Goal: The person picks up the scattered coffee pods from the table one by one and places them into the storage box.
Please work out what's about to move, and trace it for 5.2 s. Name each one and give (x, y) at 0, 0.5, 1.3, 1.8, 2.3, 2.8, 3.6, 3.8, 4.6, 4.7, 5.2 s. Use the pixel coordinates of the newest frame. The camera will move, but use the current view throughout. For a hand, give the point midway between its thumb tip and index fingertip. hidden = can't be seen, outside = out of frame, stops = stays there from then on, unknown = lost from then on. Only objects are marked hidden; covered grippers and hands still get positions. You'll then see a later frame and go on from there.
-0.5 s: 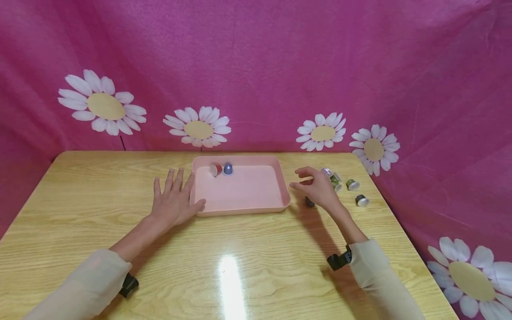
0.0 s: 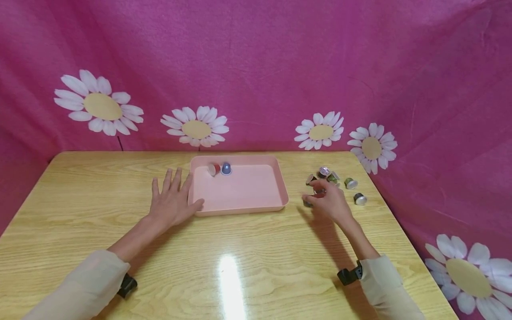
gray-blue coffee pod: (306, 203) (306, 203) (309, 200) (307, 198) (301, 188) (284, 174) (256, 165) (250, 165) (240, 165) stops
right hand: (308, 189) (310, 195) (308, 198) (306, 197) (300, 187) (284, 176) (257, 167) (252, 166) (242, 165) stops

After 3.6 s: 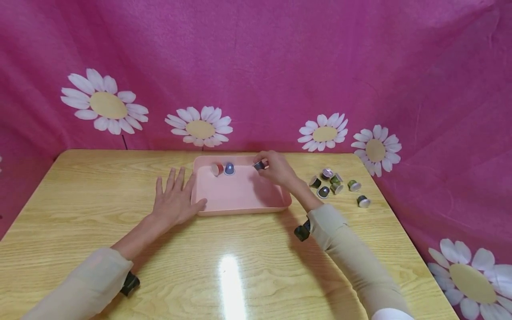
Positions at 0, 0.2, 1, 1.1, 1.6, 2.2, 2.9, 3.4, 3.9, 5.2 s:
gray-blue coffee pod: (259, 165) (254, 165) (243, 165) stops
right hand: (260, 167) (255, 167) (245, 165) (245, 165) (245, 168) (244, 168) (244, 169) (244, 168) (245, 168) (269, 160)

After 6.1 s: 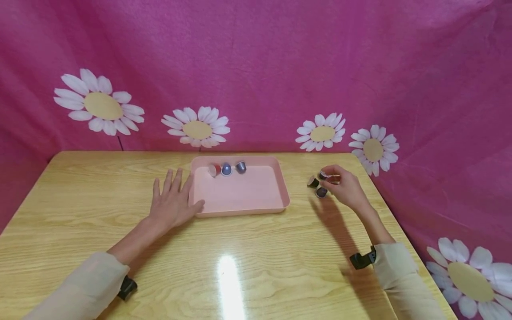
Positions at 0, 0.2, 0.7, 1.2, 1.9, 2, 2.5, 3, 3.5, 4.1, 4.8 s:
dark blue coffee pod: (321, 192) (321, 192) (321, 192) (321, 192) (320, 194) (320, 194) (319, 189) (311, 178) (292, 172) (271, 170) (261, 168)
right hand: (322, 176) (324, 180) (323, 185) (322, 187) (318, 194) (318, 193) (317, 189) (308, 179) (291, 173) (272, 171) (263, 170)

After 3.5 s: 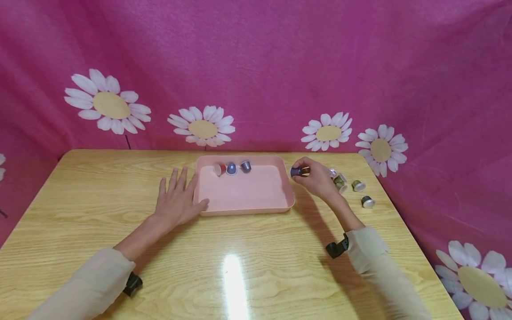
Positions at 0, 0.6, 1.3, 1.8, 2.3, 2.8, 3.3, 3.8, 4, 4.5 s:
dark blue coffee pod: (297, 172) (275, 169) (266, 168) (262, 169) (260, 168) stops
right hand: (296, 173) (276, 171) (268, 169) (265, 169) (263, 168) (262, 167) (261, 168) (263, 167) (265, 166) (280, 160)

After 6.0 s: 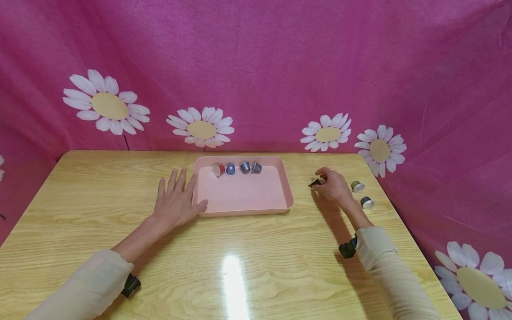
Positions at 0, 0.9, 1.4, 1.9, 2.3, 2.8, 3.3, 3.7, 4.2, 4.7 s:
black coffee pod: (317, 182) (315, 181) (309, 174) (294, 170) (277, 166) (259, 168) (257, 175) stops
right hand: (316, 179) (315, 180) (308, 174) (295, 170) (278, 166) (263, 169) (258, 177) stops

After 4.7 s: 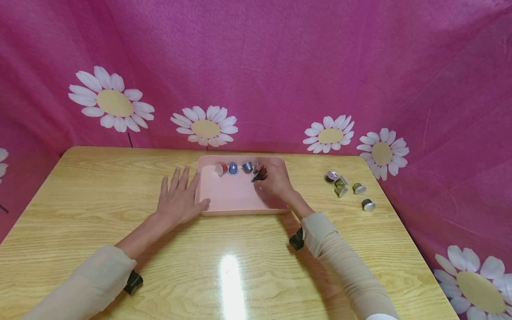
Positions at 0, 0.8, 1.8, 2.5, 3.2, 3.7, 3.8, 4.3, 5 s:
right hand: (260, 177) (262, 176) (286, 166) (322, 172) (353, 187) (363, 193) (364, 194) (365, 197) (364, 200)

